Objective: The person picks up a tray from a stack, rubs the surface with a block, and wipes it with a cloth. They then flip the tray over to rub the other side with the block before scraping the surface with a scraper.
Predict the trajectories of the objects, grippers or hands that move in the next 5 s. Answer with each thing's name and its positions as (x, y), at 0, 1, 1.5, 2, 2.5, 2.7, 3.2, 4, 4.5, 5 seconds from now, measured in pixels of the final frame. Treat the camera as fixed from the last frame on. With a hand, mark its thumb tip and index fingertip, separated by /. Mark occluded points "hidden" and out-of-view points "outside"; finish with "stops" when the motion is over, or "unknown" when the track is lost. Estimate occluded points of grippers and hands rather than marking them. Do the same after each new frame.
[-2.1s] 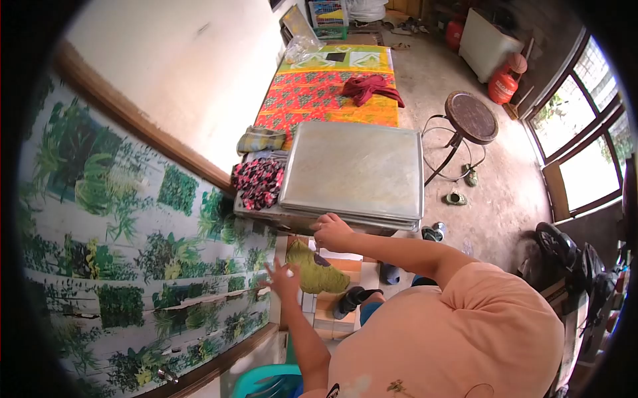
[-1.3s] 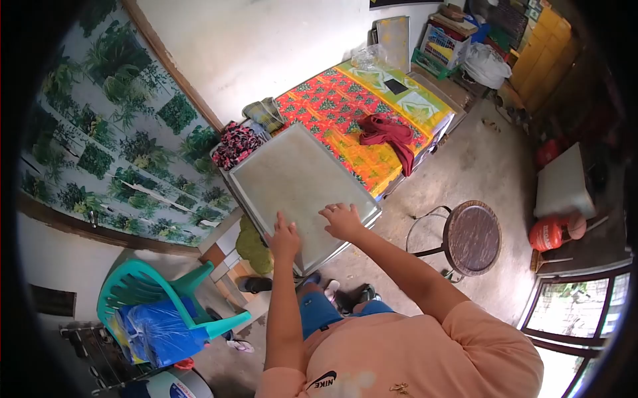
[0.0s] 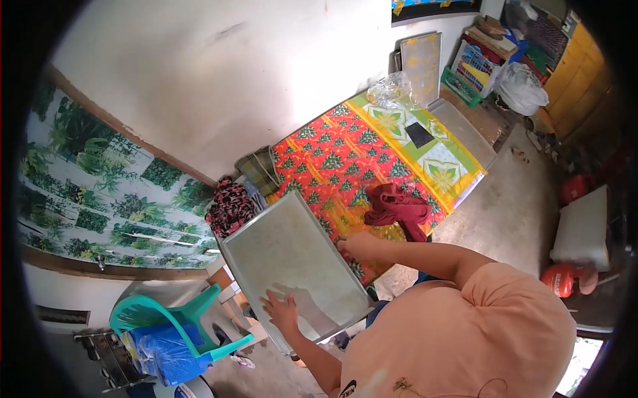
metal baking tray: (465, 134) (465, 134) (465, 134) (465, 134) (452, 141) (454, 141) (465, 123) (500, 103) (457, 162) (419, 223)
dark red cloth: (397, 209) (377, 192) (357, 145) (351, 147) stops
left hand: (282, 295)/(262, 290) (404, 188)/(402, 182) (416, 134)/(409, 132) (480, 145)/(470, 144) (472, 175)/(460, 183) (469, 174)/(460, 185) (491, 132)/(490, 137) (504, 113)/(499, 114) (461, 224)/(457, 224) (425, 286)/(424, 285)
right hand: (344, 257)/(347, 252) (447, 172)/(446, 174) (449, 150)/(442, 144) (469, 127)/(465, 119) (473, 141)/(473, 136) (472, 135)/(474, 132) (478, 133)/(477, 132) (494, 92)/(493, 90) (440, 130)/(434, 129) (399, 131)/(395, 118)

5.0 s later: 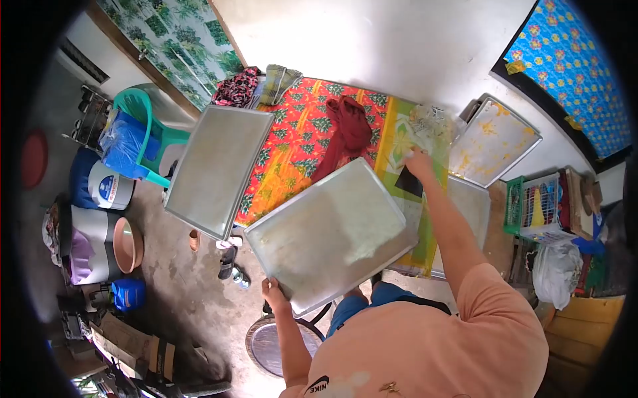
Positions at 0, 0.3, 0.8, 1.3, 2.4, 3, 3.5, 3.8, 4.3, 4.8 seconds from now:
metal baking tray: (329, 237) (334, 228) (345, 223) (349, 221) (345, 224) (344, 224) (354, 216) (357, 213) stops
flat dark scraper: (409, 182) (410, 180) (386, 163) (351, 207) (328, 181) (304, 215) (344, 192) (362, 198) (422, 184) (413, 196)
left hand: (272, 277)/(273, 276) (280, 270)/(277, 267) (315, 270)/(296, 262) (313, 269)/(294, 261) (296, 265)/(285, 256) (286, 262)/(284, 255) (305, 263)/(295, 249) (309, 260)/(298, 246) stops
right hand: (403, 159)/(413, 148) (408, 182)/(421, 162) (380, 167)/(392, 144) (354, 213)/(362, 183) (329, 194)/(332, 163) (311, 227)/(300, 198) (343, 203)/(351, 177) (358, 208)/(371, 182) (413, 189)/(435, 170) (407, 203)/(427, 185)

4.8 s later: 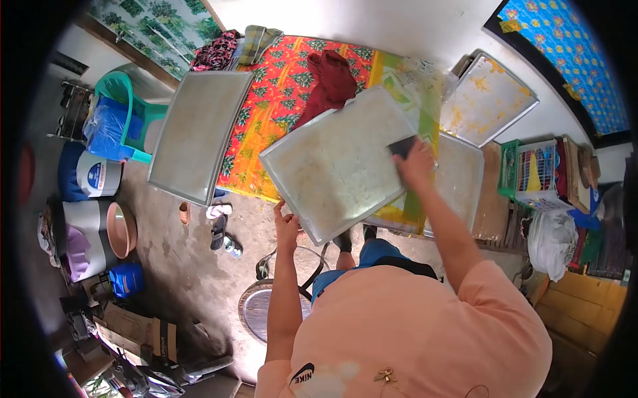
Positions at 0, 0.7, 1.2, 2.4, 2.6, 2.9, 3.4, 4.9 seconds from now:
flat dark scraper: (402, 149) (408, 150) (413, 139) (312, 124) (292, 161) (313, 202) (319, 181) (411, 146)
left hand: (297, 216)/(283, 202) (297, 217)/(284, 203) (296, 217)/(283, 202) (297, 218)/(284, 203) (298, 219)/(286, 205) (303, 224)/(296, 213) (301, 221)/(297, 211) (302, 227)/(296, 217)
right hand: (396, 157)/(417, 137) (399, 159)/(423, 138) (403, 149)/(426, 131) (311, 137)/(322, 108) (295, 175)/(296, 141) (321, 216)/(310, 185) (326, 200)/(317, 169) (407, 162)/(411, 128)

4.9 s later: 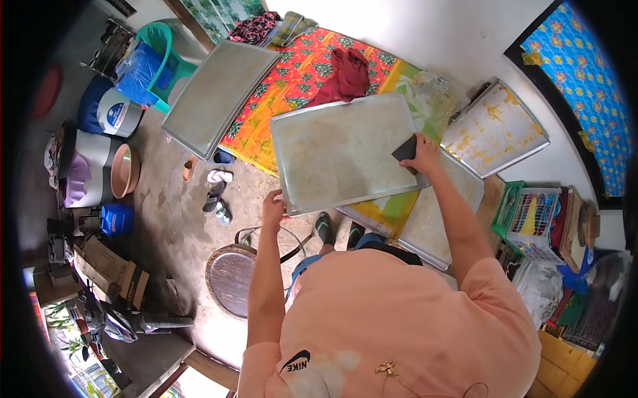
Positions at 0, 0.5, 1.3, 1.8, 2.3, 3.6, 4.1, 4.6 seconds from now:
flat dark scraper: (406, 151) (424, 136) (332, 114) (293, 110) (296, 196) (346, 180) (422, 151) (396, 132)
right hand: (399, 166)/(410, 134) (413, 145)/(439, 131) (328, 126)/(348, 101) (291, 124)/(307, 98) (311, 208)/(290, 180) (352, 196)/(340, 166) (415, 157)/(442, 142) (388, 140)/(415, 125)

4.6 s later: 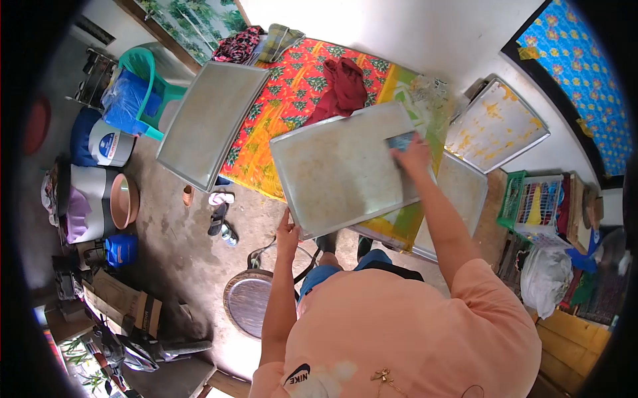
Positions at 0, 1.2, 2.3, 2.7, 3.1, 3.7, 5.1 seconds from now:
dark red cloth: (342, 89) (342, 89) (342, 89) (337, 85) (401, 81) (313, 122) (384, 209)
flat dark scraper: (400, 143) (329, 177) (301, 106) (296, 96) stops
left hand: (299, 227)/(289, 208) (298, 227)/(290, 210) (284, 217)/(287, 219) (294, 214)/(282, 194) (295, 213)/(284, 189) (295, 213)/(285, 189) (297, 200)/(283, 202)
right hand: (393, 152)/(417, 134) (329, 190)/(337, 157) (308, 97)/(313, 87) (337, 89)/(334, 71) (408, 82)/(414, 66) (301, 146)/(308, 124) (389, 226)/(385, 219)

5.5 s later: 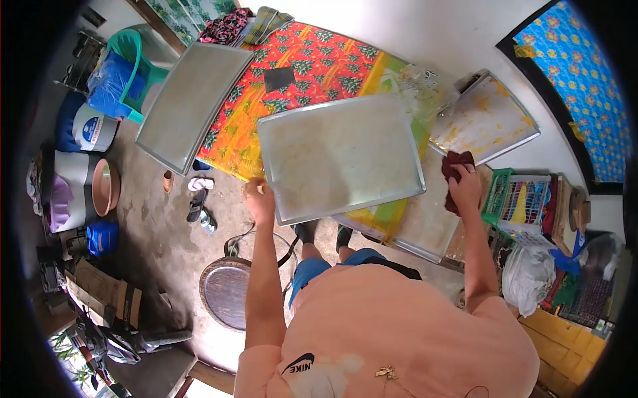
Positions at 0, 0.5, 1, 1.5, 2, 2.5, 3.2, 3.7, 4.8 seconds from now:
metal baking tray: (341, 159) (339, 159) (340, 154) (337, 158) (339, 156) (343, 156) (371, 121) (346, 84) (323, 91)
dark red cloth: (458, 174) (376, 157) (301, 178) (356, 121) (380, 177) (451, 179) (454, 152) (349, 81) (256, 199)
left hand: (265, 182)/(258, 179) (371, 205)/(377, 190) (268, 190)/(269, 190) (275, 190)/(265, 194) (274, 189)/(264, 194) (299, 221)/(296, 199) (273, 146)/(286, 132) (301, 83)/(286, 85) (282, 73)/(271, 77)
right hand: (452, 178)/(454, 166) (380, 153)/(379, 134) (279, 206)/(270, 185) (330, 126)/(335, 106) (361, 197)/(359, 174) (466, 173)/(469, 165) (447, 159)/(467, 140) (324, 87)/(340, 59) (257, 180)/(263, 170)

